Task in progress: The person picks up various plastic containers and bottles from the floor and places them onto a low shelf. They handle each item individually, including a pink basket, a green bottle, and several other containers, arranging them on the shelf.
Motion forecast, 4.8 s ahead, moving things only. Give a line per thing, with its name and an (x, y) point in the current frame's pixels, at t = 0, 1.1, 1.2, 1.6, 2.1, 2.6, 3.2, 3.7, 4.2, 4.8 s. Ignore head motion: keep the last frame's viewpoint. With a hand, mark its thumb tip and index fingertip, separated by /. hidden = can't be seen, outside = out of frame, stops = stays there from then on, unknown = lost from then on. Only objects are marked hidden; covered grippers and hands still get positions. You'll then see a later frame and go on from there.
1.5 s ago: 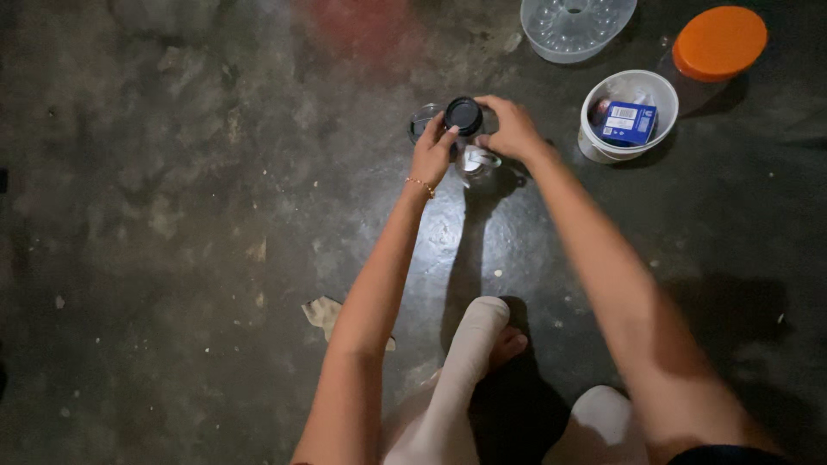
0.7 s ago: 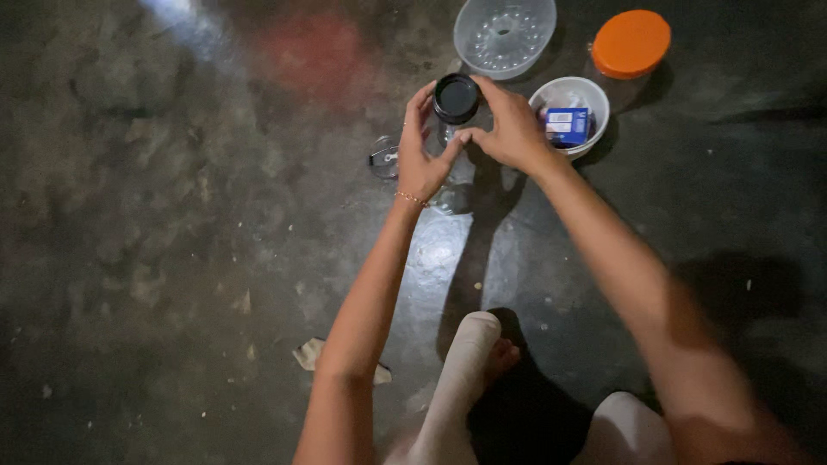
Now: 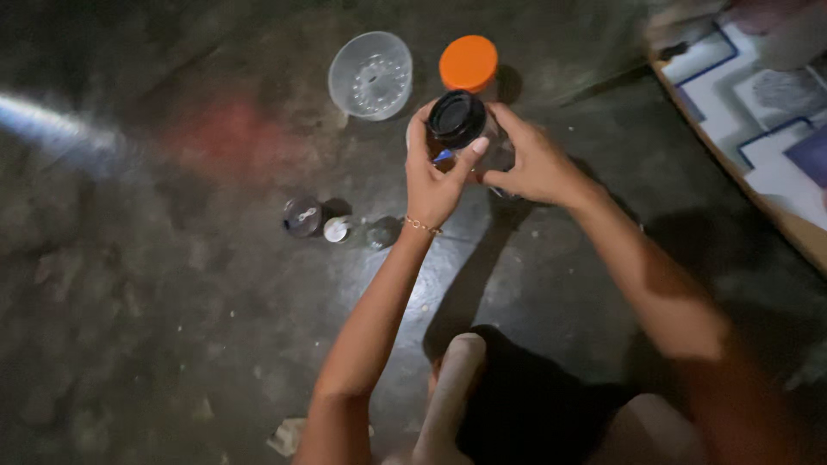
clear bottle with black lid: (473, 136) (575, 135) (576, 131) (589, 136) (607, 136) (626, 128) (738, 110) outside outside outside
left hand: (484, 143)/(445, 99) (554, 158)/(558, 114) (556, 154)/(552, 113) (553, 145)/(533, 118) (536, 139)/(527, 142) (593, 145)/(594, 118) (759, 139)/(741, 80) outside/(826, 46) (740, 133)/(782, 89) (758, 138)/(784, 95)
right hand: (483, 178)/(485, 106) (559, 164)/(580, 97) (557, 162)/(582, 100) (563, 163)/(594, 101) (592, 156)/(596, 101) (609, 157)/(643, 91) (694, 154)/(756, 107) (809, 93)/outside (792, 89)/outside (776, 131)/outside

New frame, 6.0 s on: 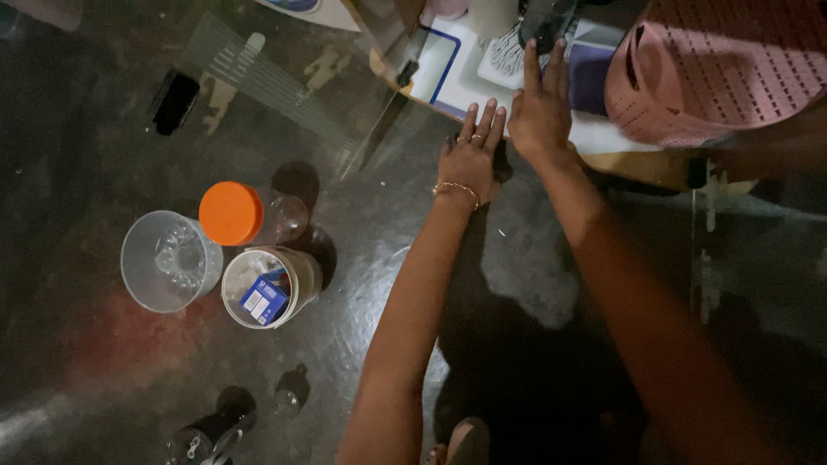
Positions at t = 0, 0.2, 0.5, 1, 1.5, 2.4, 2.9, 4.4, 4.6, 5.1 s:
left hand: (495, 179)/(501, 107) (495, 184)/(501, 106) (491, 184)/(501, 109) (498, 180)/(500, 106) (494, 188)/(499, 108) (492, 186)/(499, 108) (492, 186)/(498, 106) (384, 335)/(369, 296) (345, 363)/(345, 354) outside
right hand: (520, 90)/(534, 40) (520, 81)/(536, 29) (521, 77)/(539, 29) (524, 67)/(545, 15) (526, 56)/(549, 14) (528, 56)/(550, 10) (524, 57)/(548, 13) (377, 274)/(371, 257) (323, 323)/(312, 307) (238, 447)/(216, 440)

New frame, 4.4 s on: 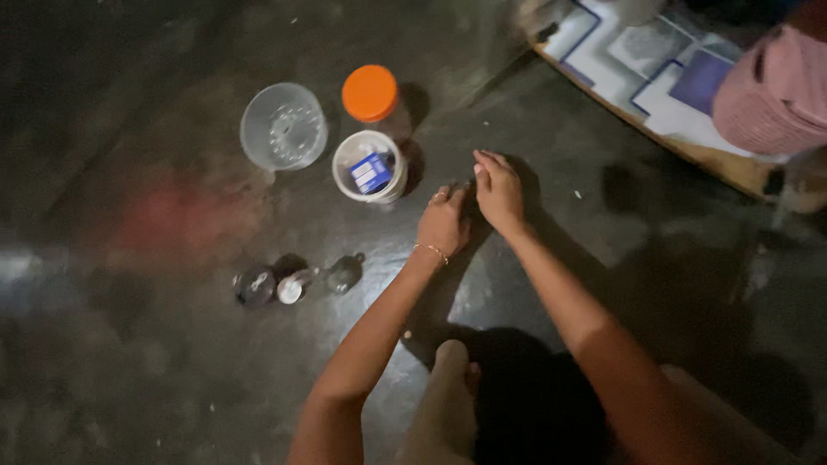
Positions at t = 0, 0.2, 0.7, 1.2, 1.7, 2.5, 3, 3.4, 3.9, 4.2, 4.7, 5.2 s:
clear bottle with silver cap and strap: (317, 282) (317, 282) (317, 282) (340, 287) (337, 288) (417, 217) (528, 174) (629, 112) (671, 65) (667, 66) (667, 56) (673, 46)
left hand: (466, 221)/(467, 183) (428, 233)/(430, 225) (354, 289)/(348, 290) (325, 315)/(282, 301) (330, 299)/(302, 291) (423, 229)/(399, 198) (552, 190)/(539, 143) (613, 148)/(606, 94) (592, 134)/(617, 80) (587, 141)/(617, 82) (582, 144)/(620, 90) (607, 123)/(622, 84)
right hand: (480, 166)/(478, 152) (430, 186)/(424, 171) (336, 258)/(321, 247) (344, 297)/(324, 274) (349, 292)/(334, 271) (419, 250)/(427, 215) (503, 204)/(528, 178) (595, 143)/(626, 124) (624, 103)/(668, 73) (625, 97)/(673, 63) (631, 78)/(684, 54) (611, 117)/(644, 78)

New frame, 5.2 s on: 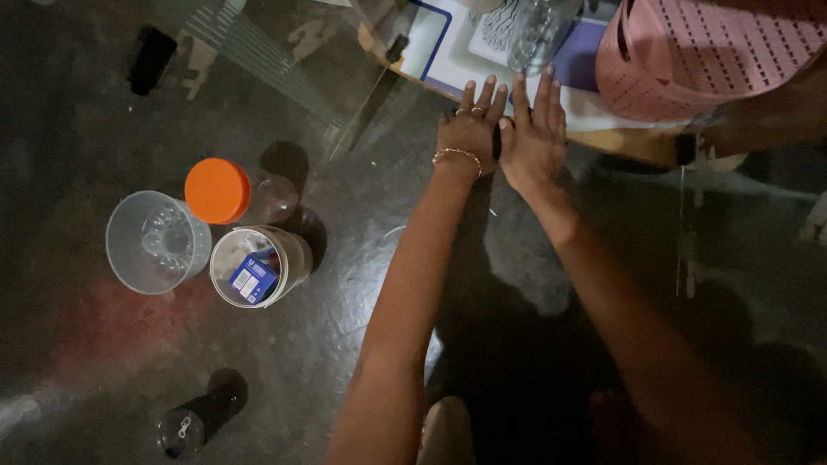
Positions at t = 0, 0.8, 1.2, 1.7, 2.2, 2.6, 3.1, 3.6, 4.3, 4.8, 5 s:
clear bottle with silver cap and strap: (540, 32) (538, 14) (537, 12) (537, 11) hidden hidden hidden (544, 14) stops
left hand: (503, 128)/(505, 83) (484, 149)/(502, 89) (485, 160)/(503, 92) (485, 164)/(504, 95) (483, 155)/(505, 92) (485, 166)/(505, 93) (487, 149)/(503, 91) (486, 166)/(493, 103) (425, 252)/(381, 190) (299, 253)/(241, 221) (257, 260)/(201, 237)
right hand: (504, 121)/(523, 73) (514, 86)/(527, 29) (519, 72)/(528, 16) (520, 72)/(520, 22) (512, 77)/(499, 6) (494, 82)/(493, 10) (515, 77)/(505, 20) (527, 107)/(519, 50) (423, 206)/(378, 159) (295, 259)/(247, 213) (268, 252)/(231, 204)

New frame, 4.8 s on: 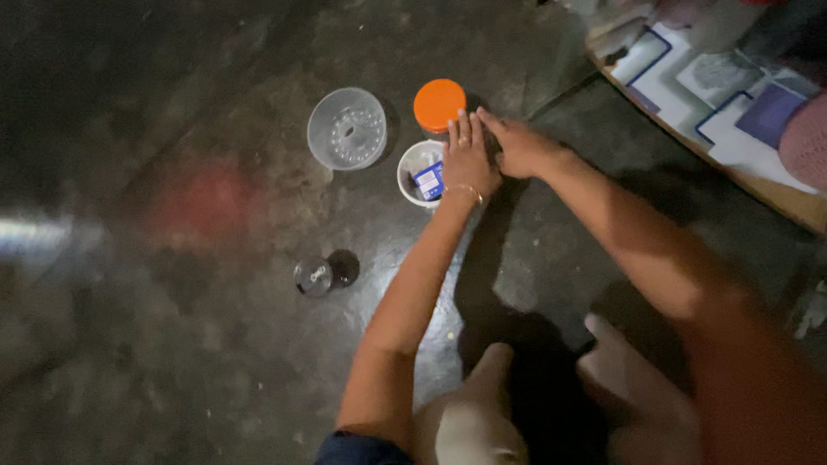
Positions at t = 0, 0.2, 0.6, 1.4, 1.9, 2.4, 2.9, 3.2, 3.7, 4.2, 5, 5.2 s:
clear jar with orange lid: (442, 110) (442, 110) (442, 110) (419, 114) (411, 107) (508, 159) (645, 138) (656, 139) (617, 145) (612, 149) (670, 127) (730, 104)
left hand: (496, 157)/(470, 112) (455, 151)/(425, 114) (415, 150)/(380, 131) (408, 139)/(390, 114) (380, 124)/(379, 108) (465, 145)/(470, 140) (590, 135)/(605, 111) (625, 144)/(636, 115) (592, 162)/(598, 124) (597, 165)/(588, 124) (609, 153)/(629, 118) (635, 154)/(657, 116)
right hand: (495, 158)/(481, 106) (465, 149)/(461, 98) (434, 148)/(450, 84) (420, 139)/(433, 76) (411, 140)/(432, 63) (504, 191)/(537, 118) (633, 165)/(708, 97) (649, 164)/(718, 106) (607, 170)/(660, 114) (604, 176)/(656, 116) (655, 155)/(729, 93) (722, 132)/(799, 85)

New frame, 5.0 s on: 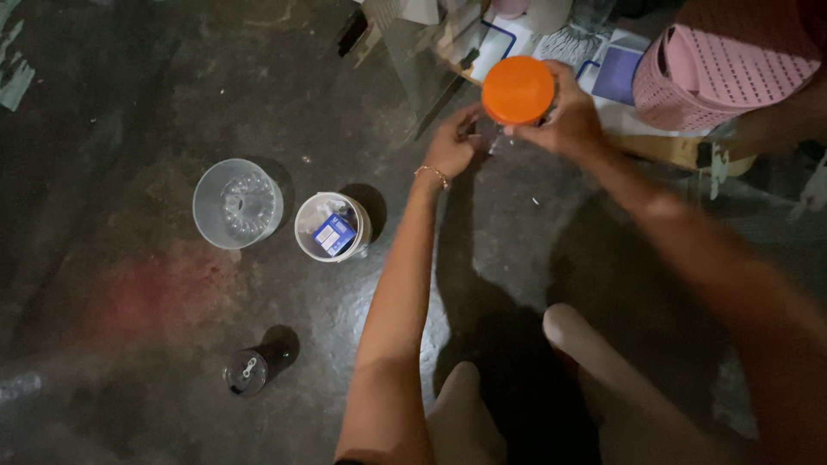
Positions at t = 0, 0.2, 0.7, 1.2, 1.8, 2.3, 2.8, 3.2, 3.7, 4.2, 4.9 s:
clear jar with orange lid: (513, 103) (555, 67) (593, 52) (644, 38) (710, 9) outside outside outside (643, 3) (643, 5) (642, 13)
left hand: (475, 141)/(480, 104) (496, 135)/(502, 95) (526, 125)/(525, 89) (546, 86)/(539, 79) (565, 87)/(557, 68) (567, 86)/(559, 66) (559, 92)/(551, 67) (556, 94)/(547, 68) (554, 95)/(544, 66) (552, 96)/(542, 68) (540, 101)/(530, 70)
right hand: (508, 134)/(544, 62) (554, 97)/(598, 38) (586, 80)/(639, 12) (622, 77)/(677, 3) (683, 39)/outside (682, 2)/outside (668, 11)/(698, 4) (668, 13)/outside (659, 18)/outside (645, 22)/outside (587, 64)/(629, 16)

